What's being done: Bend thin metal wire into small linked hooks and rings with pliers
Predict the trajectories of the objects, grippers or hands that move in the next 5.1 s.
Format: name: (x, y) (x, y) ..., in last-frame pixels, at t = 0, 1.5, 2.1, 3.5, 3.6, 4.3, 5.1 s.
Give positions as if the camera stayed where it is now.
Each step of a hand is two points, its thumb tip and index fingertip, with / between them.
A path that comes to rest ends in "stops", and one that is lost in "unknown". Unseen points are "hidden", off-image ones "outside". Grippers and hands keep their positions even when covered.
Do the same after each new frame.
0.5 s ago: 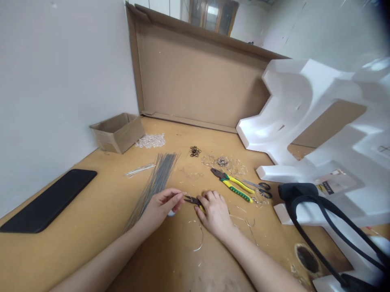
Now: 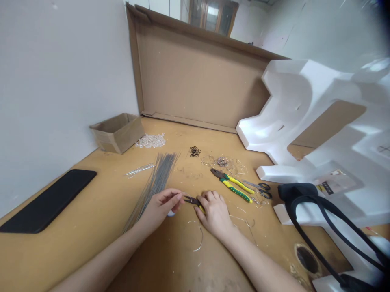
right hand: (197, 207)/(197, 200) (199, 204)/(198, 199) (200, 204)/(198, 198) (200, 204)/(198, 198) (200, 204)/(198, 199) (200, 204)/(198, 198) (236, 195)/(235, 180)

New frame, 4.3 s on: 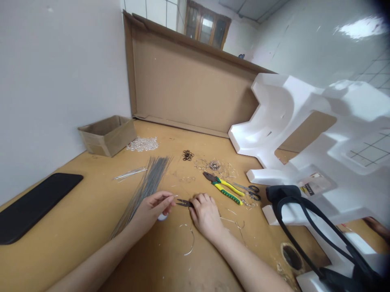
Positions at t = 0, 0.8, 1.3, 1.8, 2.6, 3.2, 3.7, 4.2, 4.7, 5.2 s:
green and yellow combination pliers: (222, 186) (221, 184) (250, 160) (263, 159) (281, 157) stops
thin wire ring: (186, 240) (186, 240) (186, 240) (186, 240) (186, 240) (186, 240) (186, 240) (176, 237) (178, 222) (178, 222)
small wire hook: (177, 197) (176, 196) (177, 197) (174, 194) (175, 196) (180, 205) (194, 194) (190, 197) (182, 207) (182, 205)
left hand: (174, 197)/(175, 201) (173, 198)/(175, 201) (173, 199)/(175, 202) (171, 196)/(173, 199) (172, 195)/(173, 201) (179, 208)/(180, 211) (181, 223)/(181, 223) (175, 220)/(176, 223) (173, 213)/(177, 213) (176, 211)/(177, 213)
right hand: (191, 207)/(190, 201) (227, 197)/(226, 183) (248, 157)/(242, 158) unknown

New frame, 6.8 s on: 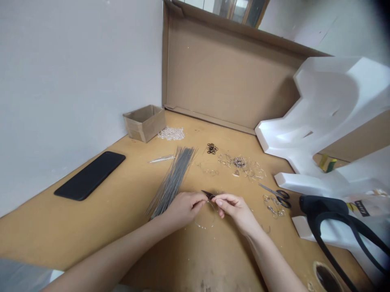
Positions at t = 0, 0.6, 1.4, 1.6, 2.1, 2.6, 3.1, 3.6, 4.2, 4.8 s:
yellow-handled needle-nose pliers: (211, 196) (211, 196) (211, 196) (211, 196) (211, 196) (211, 196) (211, 196) (211, 196) (215, 200) (219, 195)
thin wire ring: (207, 213) (208, 209) (206, 210) (204, 214) (206, 207) (203, 212) (201, 215) (201, 214) (195, 203) (195, 200)
left hand: (202, 202)/(208, 205) (199, 199)/(203, 199) (207, 206)/(211, 197) (204, 212)/(211, 204) (205, 208)/(211, 202) (210, 202)/(212, 203) (209, 208)/(209, 215) (209, 207)/(207, 214) (203, 191)/(202, 200) (201, 187)/(201, 197)
right hand: (217, 202)/(212, 202) (219, 196)/(216, 196) (217, 200)/(212, 200) (213, 204)/(208, 206) (218, 198)/(214, 198) (216, 200)/(212, 200) (215, 202)/(212, 202) (214, 202)/(212, 201) (224, 208)/(218, 192) (226, 200)/(221, 194)

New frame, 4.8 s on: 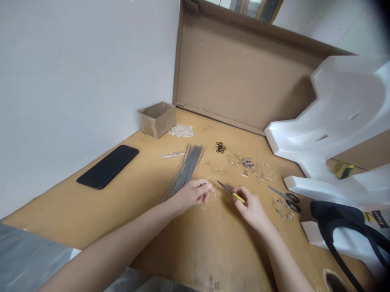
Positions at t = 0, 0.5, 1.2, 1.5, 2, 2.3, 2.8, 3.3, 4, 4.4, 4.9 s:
yellow-handled needle-nose pliers: (233, 193) (230, 195) (229, 197) (229, 197) (230, 198) (230, 198) (228, 200) (228, 201) (228, 197) stops
thin wire ring: (208, 196) (206, 190) (208, 190) (207, 191) (207, 191) (208, 190) (208, 190) (208, 190) (208, 180) (212, 179) (214, 189)
left hand: (213, 185)/(213, 194) (210, 180)/(210, 188) (211, 180)/(210, 189) (211, 181)/(210, 189) (211, 180)/(210, 189) (211, 181)/(211, 189) (211, 181)/(211, 188) (211, 181)/(211, 189) (209, 177)/(209, 181) (207, 176)/(208, 180) (209, 183)/(209, 193)
right hand: (236, 199)/(231, 193) (232, 201)/(228, 194) (232, 202)/(229, 196) (232, 203)/(229, 198) (232, 203)/(229, 198) (231, 204)/(229, 201) (230, 204)/(225, 206) (230, 205)/(228, 212) (229, 202)/(231, 212) (232, 201)/(229, 201) (232, 204)/(228, 200)

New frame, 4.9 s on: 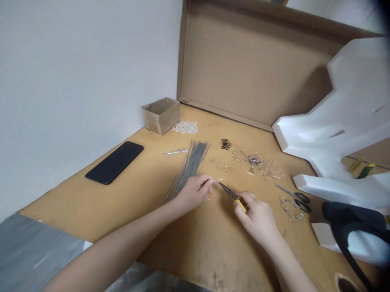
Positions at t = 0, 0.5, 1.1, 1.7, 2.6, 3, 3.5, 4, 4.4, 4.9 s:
yellow-handled needle-nose pliers: (236, 197) (236, 197) (236, 195) (233, 199) (237, 199) (237, 198) (236, 201) (231, 206) (229, 202) (229, 202)
thin wire ring: (218, 187) (217, 194) (219, 195) (216, 196) (218, 195) (216, 191) (211, 182) (214, 191) (217, 204) (219, 208)
left hand: (213, 181)/(213, 191) (220, 189)/(219, 195) (219, 189)/(225, 194) (215, 189)/(216, 201) (217, 189)/(217, 193) (219, 187)/(216, 191) (211, 176)/(208, 179) (218, 182)/(215, 188) (222, 189)/(219, 195) (226, 197)/(222, 203)
right hand: (237, 203)/(233, 198) (238, 202)/(232, 199) (239, 199)/(232, 200) (236, 205)/(231, 198) (239, 204)/(234, 201) (239, 205)/(233, 201) (240, 209)/(232, 206) (231, 207)/(226, 199) (228, 203)/(221, 206) (226, 203)/(223, 211)

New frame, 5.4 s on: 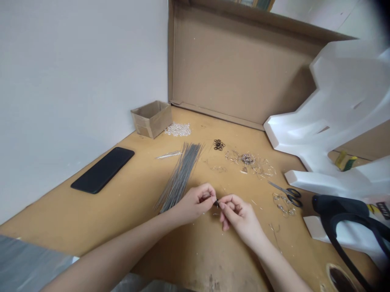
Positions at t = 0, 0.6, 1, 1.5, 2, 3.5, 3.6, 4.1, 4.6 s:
thin wire ring: (213, 208) (213, 208) (215, 207) (214, 203) (215, 206) (207, 182) stops
left hand: (216, 200)/(213, 202) (216, 197)/(214, 203) (216, 198)/(215, 206) (213, 192)/(213, 201) (213, 194)/(215, 202) (202, 180)/(207, 185) (203, 182)/(208, 187) stops

